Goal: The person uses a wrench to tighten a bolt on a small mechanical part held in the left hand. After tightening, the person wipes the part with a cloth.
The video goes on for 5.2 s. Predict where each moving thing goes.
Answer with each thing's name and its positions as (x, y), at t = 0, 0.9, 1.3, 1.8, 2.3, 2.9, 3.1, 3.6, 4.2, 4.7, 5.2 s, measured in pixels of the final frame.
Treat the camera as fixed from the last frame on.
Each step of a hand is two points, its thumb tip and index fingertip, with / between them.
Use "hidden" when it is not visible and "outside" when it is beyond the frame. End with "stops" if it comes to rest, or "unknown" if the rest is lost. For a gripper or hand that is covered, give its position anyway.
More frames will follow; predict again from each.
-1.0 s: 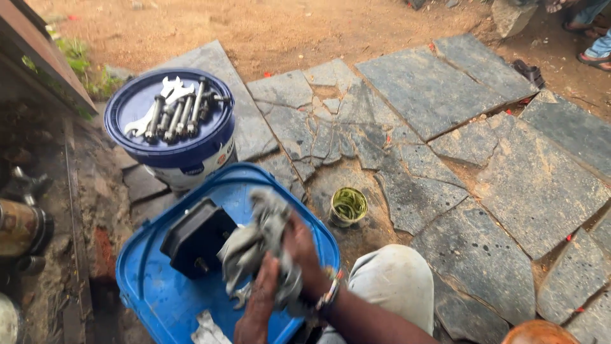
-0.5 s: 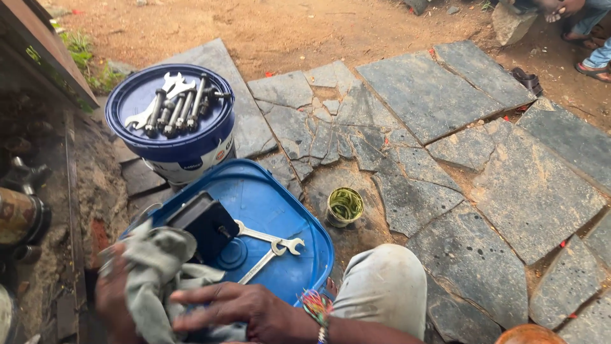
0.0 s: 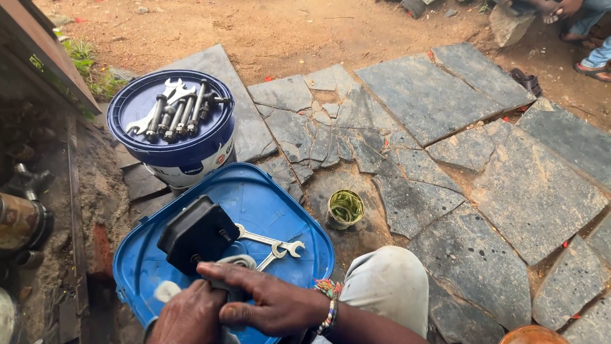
grey cloth rag: (227, 282) (244, 279) (214, 293) (207, 297) (226, 292) (291, 294) (229, 279) (255, 299) (260, 255) (235, 277) (234, 314)
left hand: (223, 303)/(226, 280) (239, 293)/(232, 263) (197, 289)/(219, 280) (214, 289)/(224, 290) (254, 329)/(240, 302) (293, 331)/(280, 296) (211, 268)/(220, 263) (313, 322)/(319, 287) (195, 290)/(254, 239) (114, 263)/(139, 192) (153, 266)/(190, 199)
right hand: (225, 315)/(203, 265) (276, 252)/(232, 246) (261, 332)/(213, 282) (326, 208)/(242, 217) (300, 234)/(232, 249) (267, 312)/(245, 285) (266, 317)/(232, 293) (255, 287)/(224, 261) (251, 224)/(244, 215) (248, 292)/(239, 261) (238, 278)/(239, 257)

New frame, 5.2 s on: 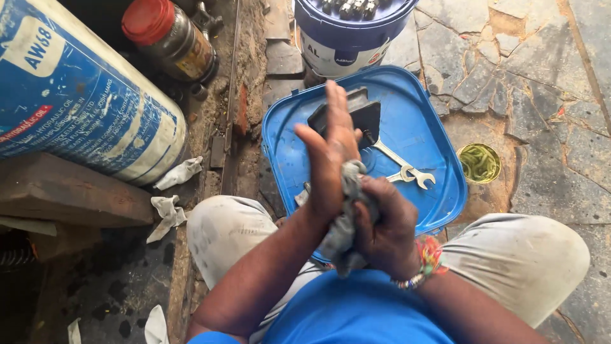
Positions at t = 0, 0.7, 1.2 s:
grey cloth rag: (346, 218) (370, 157) (377, 154)
left hand: (303, 140)/(340, 90) (310, 152)/(382, 132) (379, 252)/(381, 148)
right hand: (361, 188)/(368, 168) (365, 156)/(384, 142) (375, 147)/(391, 133)

